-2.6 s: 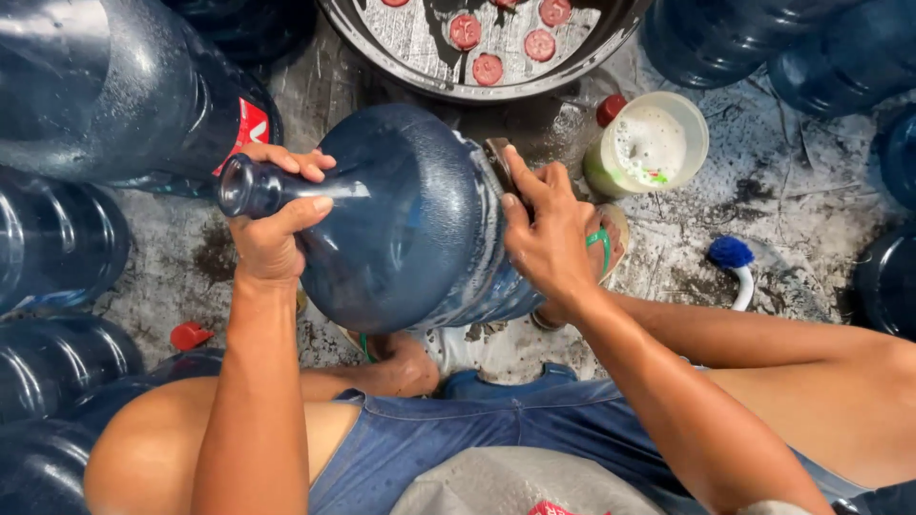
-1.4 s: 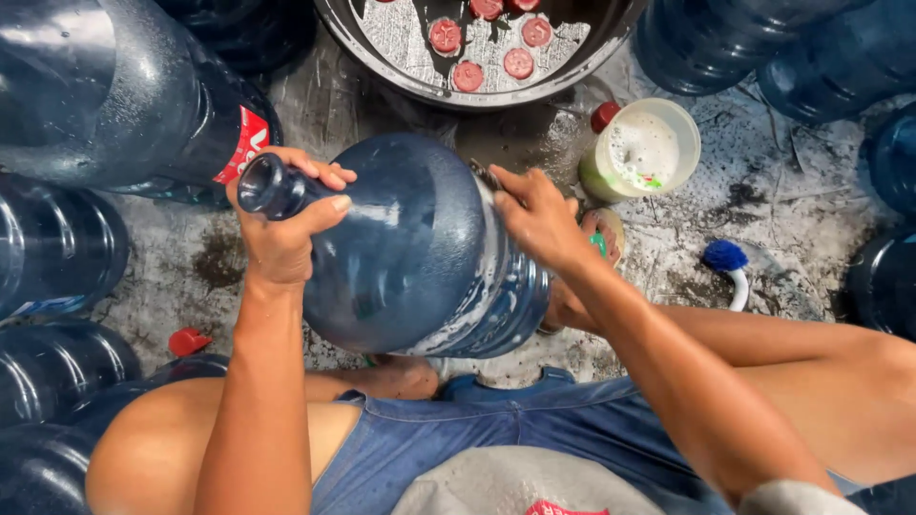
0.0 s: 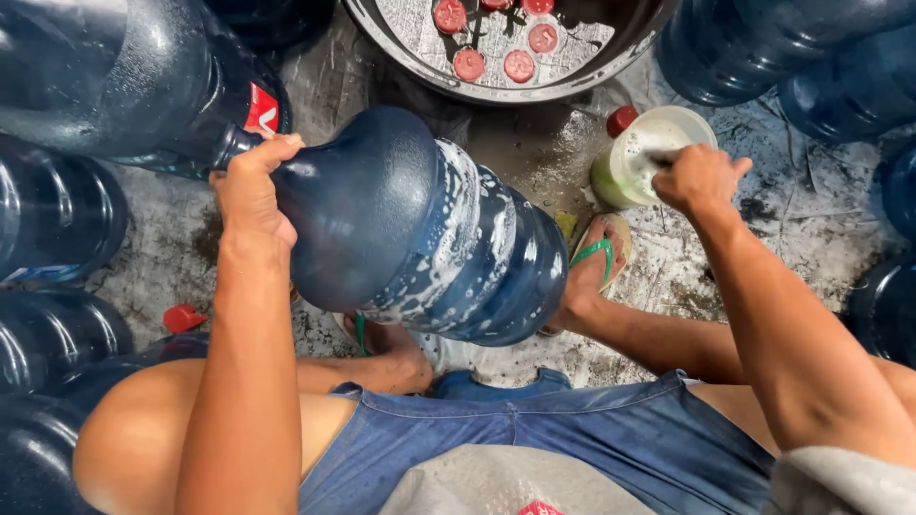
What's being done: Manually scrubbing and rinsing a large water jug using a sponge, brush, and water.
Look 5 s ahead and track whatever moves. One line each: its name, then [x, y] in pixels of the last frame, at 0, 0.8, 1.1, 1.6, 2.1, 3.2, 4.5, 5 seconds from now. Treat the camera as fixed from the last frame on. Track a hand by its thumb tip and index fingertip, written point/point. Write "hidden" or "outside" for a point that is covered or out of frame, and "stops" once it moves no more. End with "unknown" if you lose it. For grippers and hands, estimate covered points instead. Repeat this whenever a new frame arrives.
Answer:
large blue water jug: [415, 232] [410, 207] [413, 191] [425, 185] [419, 183] [408, 221] [395, 243] [402, 231]
dark scrubbing sponge: [663, 157] [521, 196] [528, 193] [516, 226] [525, 178] [520, 216] [484, 278] [501, 264]
left hand: [292, 141]/[266, 141] [294, 118]/[281, 125] [288, 119]/[285, 130] [271, 116]/[280, 130] [271, 125]/[271, 135] [281, 180]/[245, 155] [287, 163]/[253, 148] [278, 184]/[239, 156]
right hand: [663, 172]/[667, 158] [538, 237]/[516, 202] [539, 239]/[510, 210] [531, 249]/[507, 234] [543, 241]/[511, 194] [534, 257]/[512, 229] [511, 291]/[479, 260] [517, 281]/[493, 256]

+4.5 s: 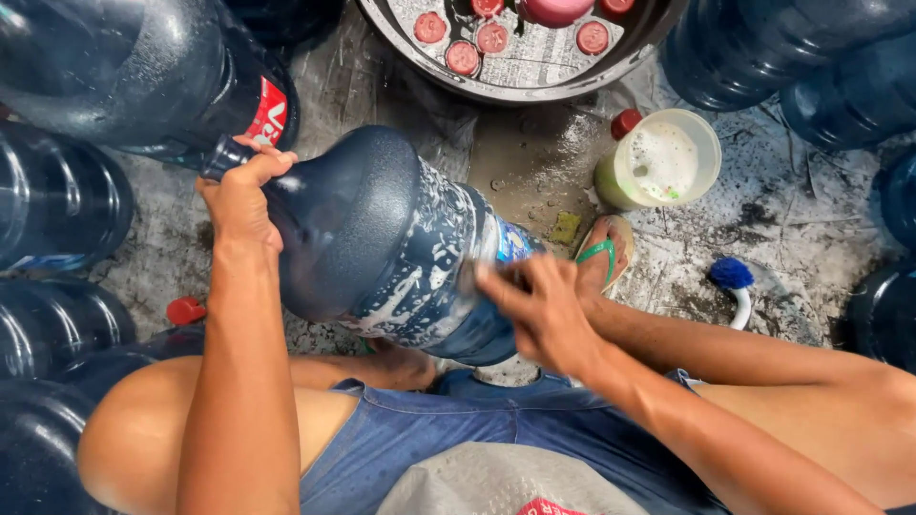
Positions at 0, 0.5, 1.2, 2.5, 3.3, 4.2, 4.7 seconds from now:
large blue water jug: [394, 243] [401, 231] [394, 240] [410, 224] [391, 240] [400, 232] [408, 217]
dark scrubbing sponge: [482, 278] [499, 264] [476, 308] [482, 295] [480, 300] [492, 307] [550, 228]
left hand: [287, 163]/[253, 149] [278, 185]/[240, 157] [285, 158]/[249, 145] [299, 174]/[260, 149] [287, 158]/[249, 137] [258, 156]/[232, 145] [253, 165]/[230, 168]
right hand: [509, 291]/[477, 260] [515, 281]/[491, 256] [512, 310]/[474, 285] [514, 319]/[472, 293] [506, 306]/[471, 277] [505, 334]/[497, 287] [531, 257]/[552, 215]

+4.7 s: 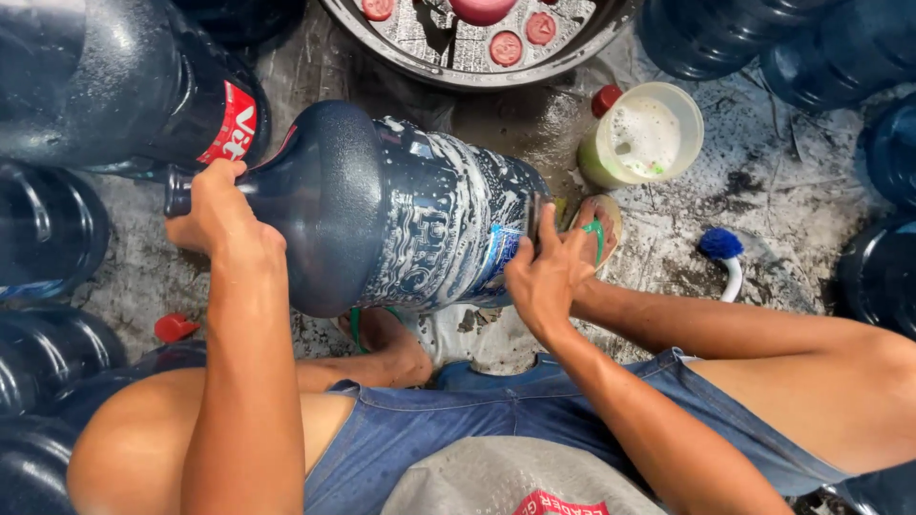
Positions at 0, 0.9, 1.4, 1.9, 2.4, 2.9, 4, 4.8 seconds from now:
large blue water jug: [389, 215] [405, 201] [367, 199] [369, 200] [379, 194] [364, 224] [386, 214] [377, 216]
dark scrubbing sponge: [535, 217] [666, 128] [537, 198] [490, 249] [516, 211] [500, 263] [510, 227] [498, 187]
left hand: [224, 171]/[202, 175] [291, 185]/[231, 159] [201, 162]/[172, 164] [207, 155]/[174, 153] [218, 161]/[179, 165] [198, 154]/[173, 180] [243, 208]/[204, 176] [235, 171]/[194, 153]
right hand: [518, 248]/[536, 203] [660, 154]/[665, 138] [548, 224]/[549, 177] [505, 257]/[498, 213] [517, 255]/[515, 208] [505, 296]/[504, 250] [513, 254]/[513, 205] [508, 223]/[500, 171]

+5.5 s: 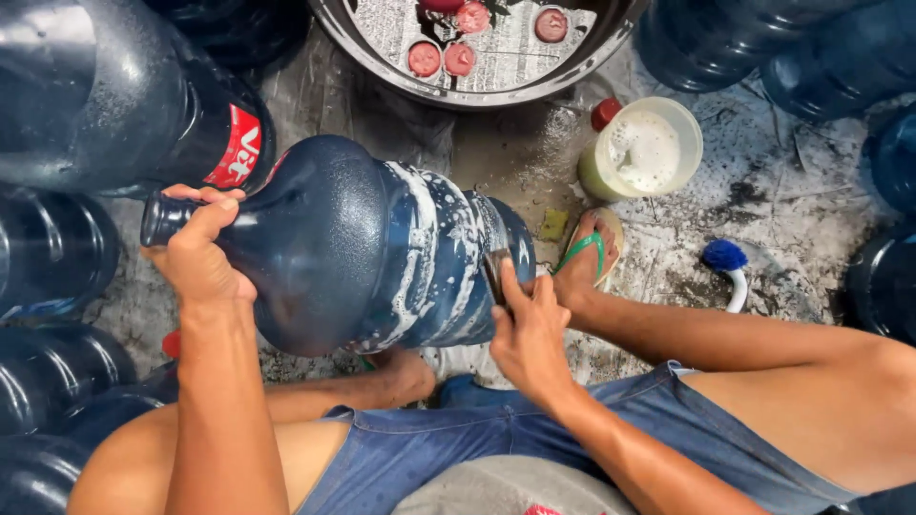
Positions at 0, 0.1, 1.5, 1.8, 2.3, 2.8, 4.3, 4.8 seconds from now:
large blue water jug: [372, 250] [367, 254] [459, 238] [521, 239] [454, 239] [440, 216] [441, 179] [447, 178]
dark scrubbing sponge: [498, 272] [506, 234] hidden hidden hidden hidden [590, 233] [511, 262]
left hand: [221, 210]/[193, 194] [236, 212]/[204, 191] [226, 203]/[236, 194] [330, 218]/[354, 223] [408, 221]/[377, 119] [424, 197]/[379, 98] [495, 162]/[477, 86] [497, 169]/[478, 91]
right hand: [506, 295]/[505, 243] [508, 260]/[505, 221] [637, 140]/[605, 149] [617, 134]/[625, 169] [617, 99]/[606, 122] [613, 172]/[626, 164] [588, 258]/[596, 262] [544, 270]/[528, 219]

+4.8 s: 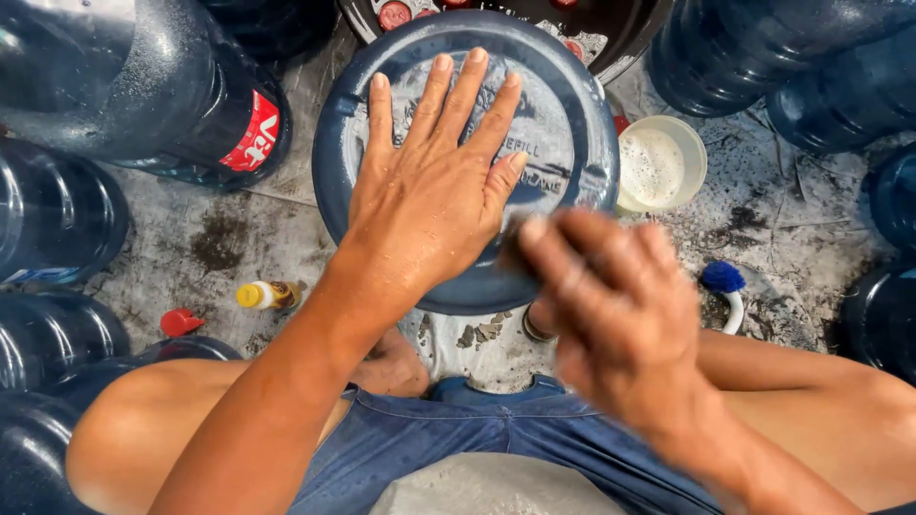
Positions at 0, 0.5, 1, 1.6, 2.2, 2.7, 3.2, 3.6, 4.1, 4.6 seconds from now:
large blue water jug: [467, 164] [455, 162] [443, 153] [434, 155] [433, 159] [434, 166] [439, 179] [440, 185] [426, 175] [418, 173]
dark scrubbing sponge: [524, 246] [616, 186] [520, 283] [598, 187] [594, 193] [499, 274] [577, 154] [519, 246] [588, 214] [520, 285]
left hand: [516, 159]/[504, 84] [505, 153]/[490, 78] [481, 137]/[466, 65] [475, 140]/[452, 68] [481, 184]/[486, 103] [481, 195]/[494, 119] [489, 209]/[508, 131] [485, 218]/[495, 123] [474, 196]/[474, 110] [450, 209]/[479, 135]
right hand: [555, 258]/[544, 203] [602, 242]/[614, 187] [539, 281]/[546, 272] [580, 233]/[600, 185] [574, 229]/[593, 193] [539, 271]/[520, 230] [584, 221]/[553, 156] [546, 282]/[531, 212] [566, 252]/[588, 220] [543, 279]/[550, 256]

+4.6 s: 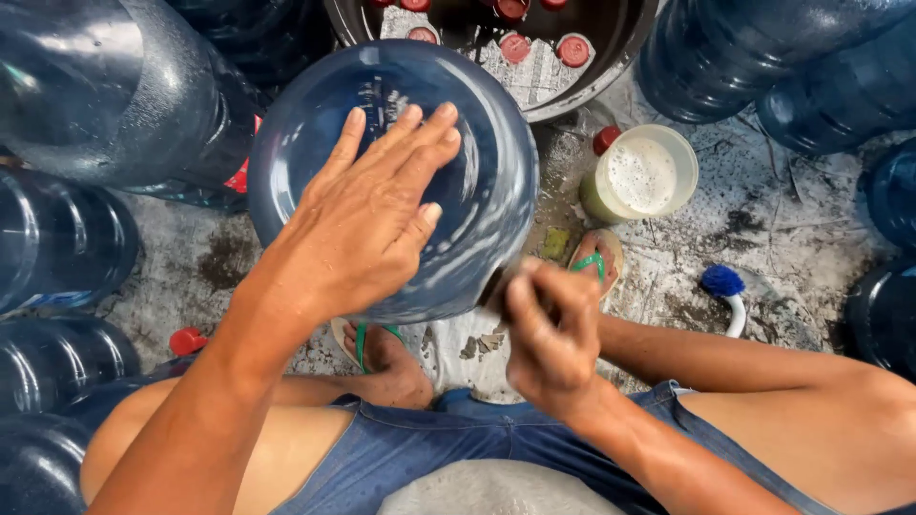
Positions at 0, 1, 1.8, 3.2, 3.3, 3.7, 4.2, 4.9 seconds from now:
large blue water jug: [395, 182] [411, 201] [401, 190] [402, 209] [398, 206] [373, 190] [377, 198] [388, 202]
dark scrubbing sponge: [501, 288] [462, 288] [563, 227] [460, 291] [526, 181] [530, 209] [502, 275] [498, 195]
left hand: [428, 215]/[453, 142] [447, 227]/[476, 188] [456, 212]/[454, 144] [438, 243]/[450, 183] [434, 244]/[433, 145] [414, 214]/[404, 128] [411, 232]/[424, 151] [431, 239]/[448, 177]
right hand: [525, 281]/[528, 257] [522, 317]/[464, 250] [541, 270]/[566, 233] [503, 316]/[467, 242] [522, 263]/[511, 181] [519, 252]/[532, 213] [515, 278]/[510, 258] [540, 256]/[489, 187]

